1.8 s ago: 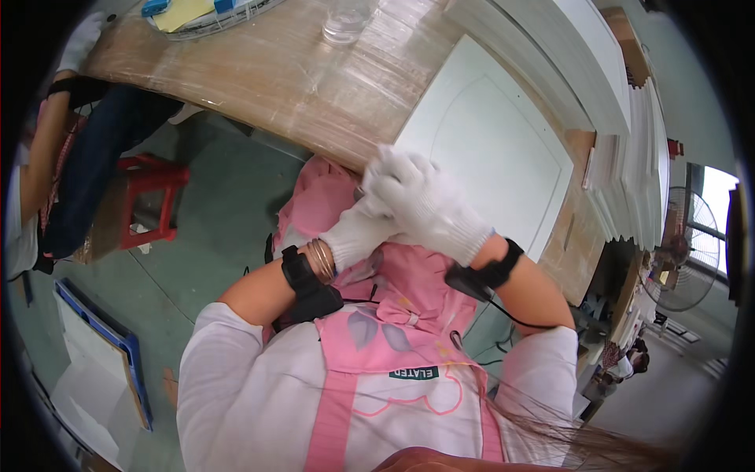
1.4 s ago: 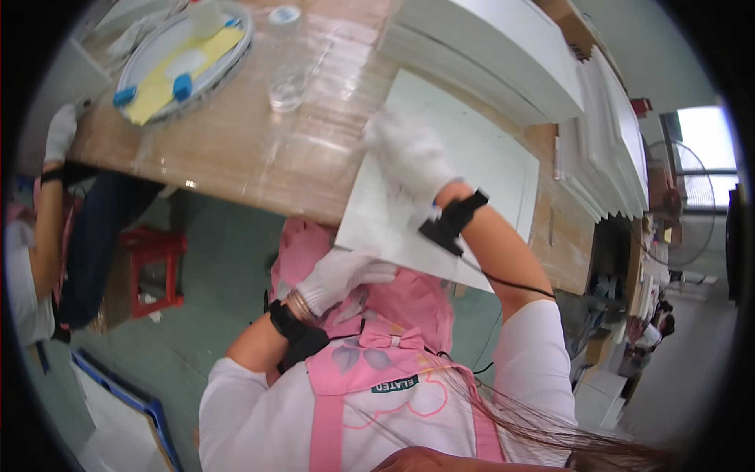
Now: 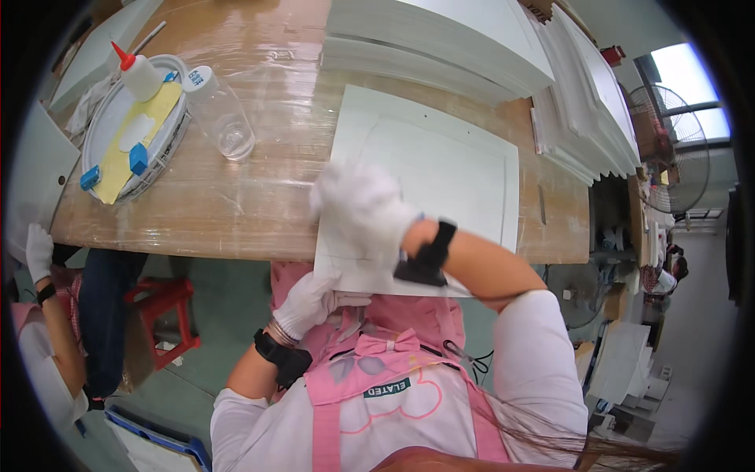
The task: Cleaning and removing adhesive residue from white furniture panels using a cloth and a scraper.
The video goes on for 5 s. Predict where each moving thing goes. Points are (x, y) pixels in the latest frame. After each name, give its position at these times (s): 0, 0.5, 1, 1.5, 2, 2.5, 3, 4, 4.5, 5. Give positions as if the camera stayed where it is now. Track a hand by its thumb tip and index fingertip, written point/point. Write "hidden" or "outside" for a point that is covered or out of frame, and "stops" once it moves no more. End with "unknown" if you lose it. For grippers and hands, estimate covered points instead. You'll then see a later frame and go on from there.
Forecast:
white cabinet door panel: (425, 189) (426, 175) (425, 184) (412, 235) (414, 249) (416, 251) (412, 240) (410, 232) (414, 236) (416, 238)
white cleaning cloth: (330, 201) (341, 151) (333, 178) (359, 136) (333, 154) (330, 155) (328, 133) (413, 143) (474, 167) (473, 168)
left hand: (334, 273)/(354, 267) (338, 273)/(359, 268) (341, 274)/(360, 273) (336, 308)/(350, 299) (347, 288)/(352, 281) (350, 284)/(355, 279) (349, 285)/(354, 278) (325, 273)/(333, 264) (317, 267)/(325, 258) (320, 264)/(330, 258)
right hand: (341, 202)/(331, 187) (344, 177)/(340, 168) (343, 192)/(327, 182) (358, 172)/(350, 153) (334, 160)/(327, 149) (334, 164)/(328, 152) (335, 133)/(332, 128) (412, 151)/(410, 145) (465, 170)/(462, 164) (466, 167)/(459, 165)

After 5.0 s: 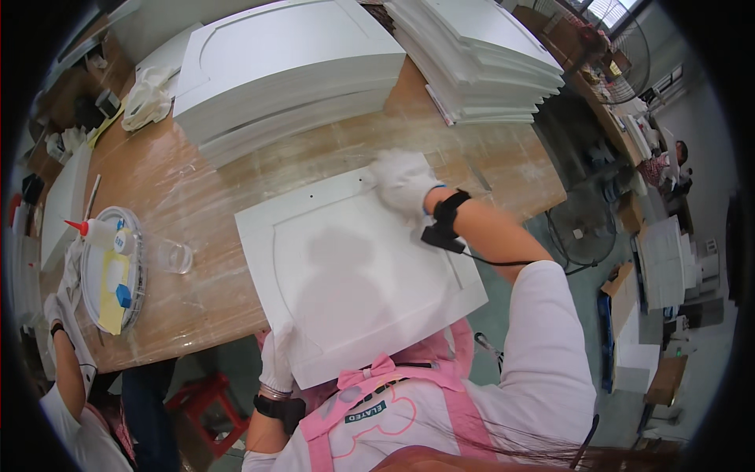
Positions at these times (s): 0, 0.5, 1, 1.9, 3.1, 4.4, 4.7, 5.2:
white cleaning cloth: (380, 179) (417, 170) (422, 163) (330, 188) (490, 189) (493, 191) (492, 183) (459, 211)
clear plastic bottle with white cap: (158, 253) (158, 253) (158, 253) (158, 253) (269, 186) (370, 157) (267, 144) (257, 144)
left hand: (285, 326)/(295, 317) (282, 328)/(292, 318) (283, 329)/(292, 320) (280, 324)/(290, 316) (262, 198)/(243, 162) (364, 169)/(356, 145) (271, 139)/(243, 121) (249, 254)/(218, 226)
right hand: (371, 183)/(367, 184) (418, 164)/(417, 165) (419, 162)/(416, 162) (344, 183)/(337, 182) (499, 171)/(497, 159) (503, 173)/(500, 166) (496, 168)/(496, 155) (452, 190)/(455, 173)

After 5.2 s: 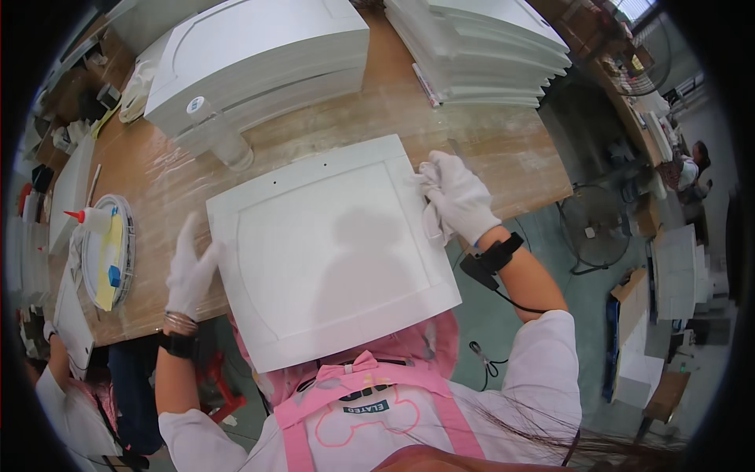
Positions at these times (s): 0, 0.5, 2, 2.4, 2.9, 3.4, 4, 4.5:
white cabinet door panel: (330, 248) (329, 252) (325, 249) (323, 249) (323, 250) (311, 257) (306, 258) (305, 257)
white cleaning cloth: (434, 203) (402, 161) (396, 163) (396, 156) (302, 176) (255, 192) (280, 196) (235, 217)
left hand: (215, 244)/(191, 216) (238, 276)/(229, 240) (235, 275)/(229, 240) (237, 276)/(229, 242) (241, 274)/(233, 240) (238, 271)/(229, 240) (243, 273)/(220, 240) (247, 270)/(220, 238)
right hand: (426, 179)/(432, 160) (395, 160)/(400, 154) (385, 152)/(383, 147) (391, 142)/(393, 140) (315, 173)/(313, 172) (256, 201)/(254, 200) (268, 172)/(271, 166) (234, 209)/(236, 205)

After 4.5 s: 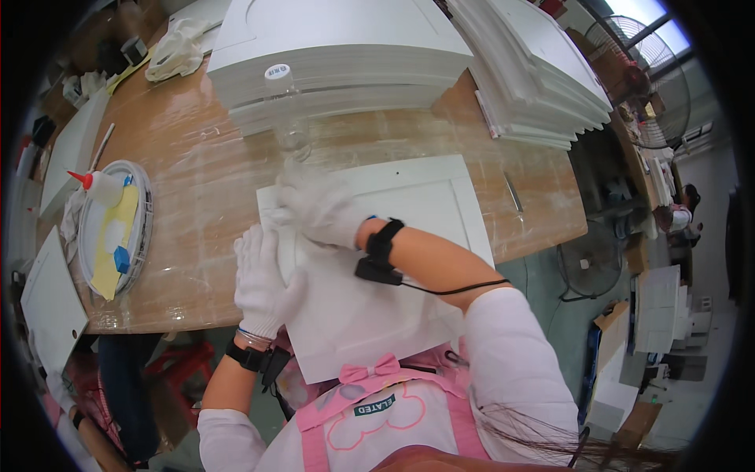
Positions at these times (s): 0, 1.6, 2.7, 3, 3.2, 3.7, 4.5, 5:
white cabinet door panel: (366, 264) (378, 246) (366, 259) (374, 239) (370, 224) (346, 208) stops
white cleaning cloth: (290, 210) (381, 328) (423, 355) (429, 338) (420, 325) (411, 322) (469, 246) (487, 246)
clear plastic bottle with white cap: (288, 116) hidden (200, 169) (231, 136) (203, 153) (260, 298) (311, 314) (383, 292)
left hand: (295, 270)/(269, 231) (295, 251)/(269, 217) (257, 136)/(234, 114) (263, 110)/(247, 94) (220, 165)/(219, 135) (273, 321)/(246, 265) (275, 315)/(286, 285) (347, 287)/(362, 258)
right hand: (292, 202)/(292, 197) (380, 359)/(362, 353) (413, 331)/(420, 344) (424, 307)/(421, 325) (417, 289)/(418, 312) (411, 322)/(400, 325) (469, 242)/(475, 219) (492, 227)/(484, 214)

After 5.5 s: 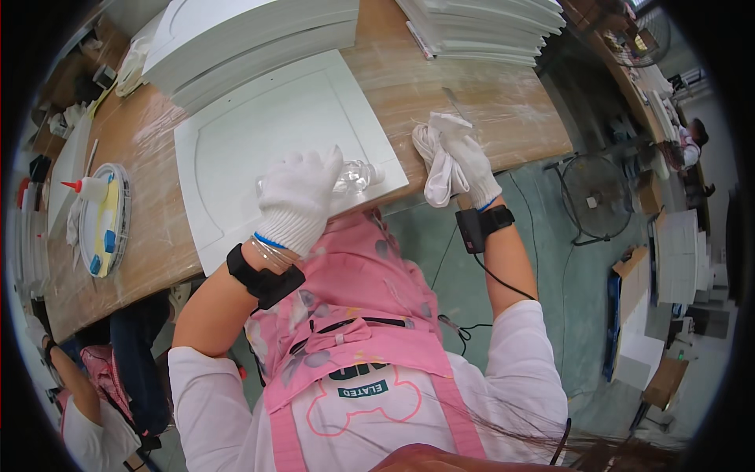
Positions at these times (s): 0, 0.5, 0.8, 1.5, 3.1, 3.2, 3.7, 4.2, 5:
white cabinet door panel: (281, 146) (281, 146) (281, 146) (281, 146) (275, 159) (276, 157) (272, 151) (266, 152) (274, 152)
white cleaning cloth: (438, 160) (442, 163) (442, 161) (423, 173) (308, 209) (268, 225) (221, 225) (225, 225) (301, 211)
clear plastic bottle with white cap: (347, 179) (259, 226) (197, 221) (141, 172) stops
left hand: (318, 181)/(331, 152) (240, 248)/(237, 206) (195, 249)/(174, 220) (172, 215)/(149, 198) (231, 257)/(212, 236) (233, 255)/(212, 233) (231, 252)/(199, 230) (226, 249)/(193, 233) (235, 258)/(203, 232)
right hand: (443, 138)/(435, 127) (446, 139)/(437, 125) (447, 133)/(437, 120) (406, 156)/(421, 140) (310, 219)/(303, 203) (273, 232)/(262, 221) (229, 251)/(218, 240) (243, 253)/(220, 239) (294, 215)/(292, 206)

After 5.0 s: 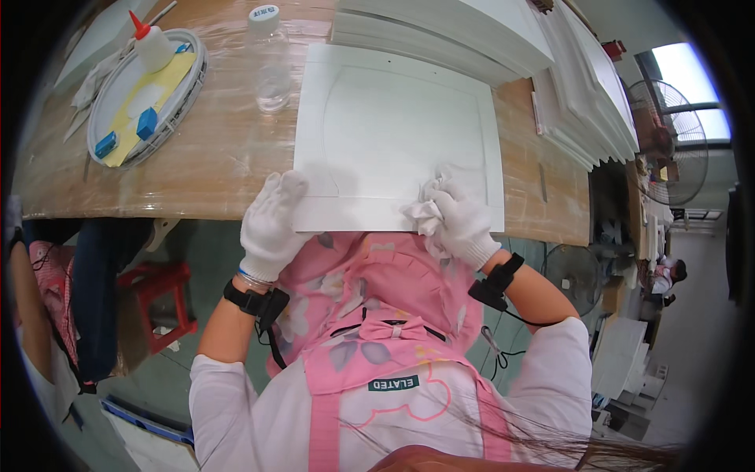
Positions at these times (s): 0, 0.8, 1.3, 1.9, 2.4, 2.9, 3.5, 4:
white cabinet door panel: (399, 137) (403, 143) (404, 147) (405, 148) (397, 147) (406, 147) stops
white cleaning cloth: (427, 212) (343, 183) (421, 200) (483, 178) (481, 197) (485, 188) (473, 154) (478, 158)
left hand: (313, 221)/(301, 179) (301, 217)/(288, 178) (290, 219)/(284, 177) (288, 220)/(280, 178) (283, 224)/(271, 180) (288, 223)/(285, 184) (285, 226)/(284, 190) (281, 227)/(281, 192)
right hand: (417, 213)/(418, 203) (342, 218)/(340, 216) (421, 225)/(413, 216) (491, 182)/(488, 169) (477, 205)/(475, 197) (483, 195)/(478, 188) (478, 159)/(474, 151) (480, 164)/(475, 158)

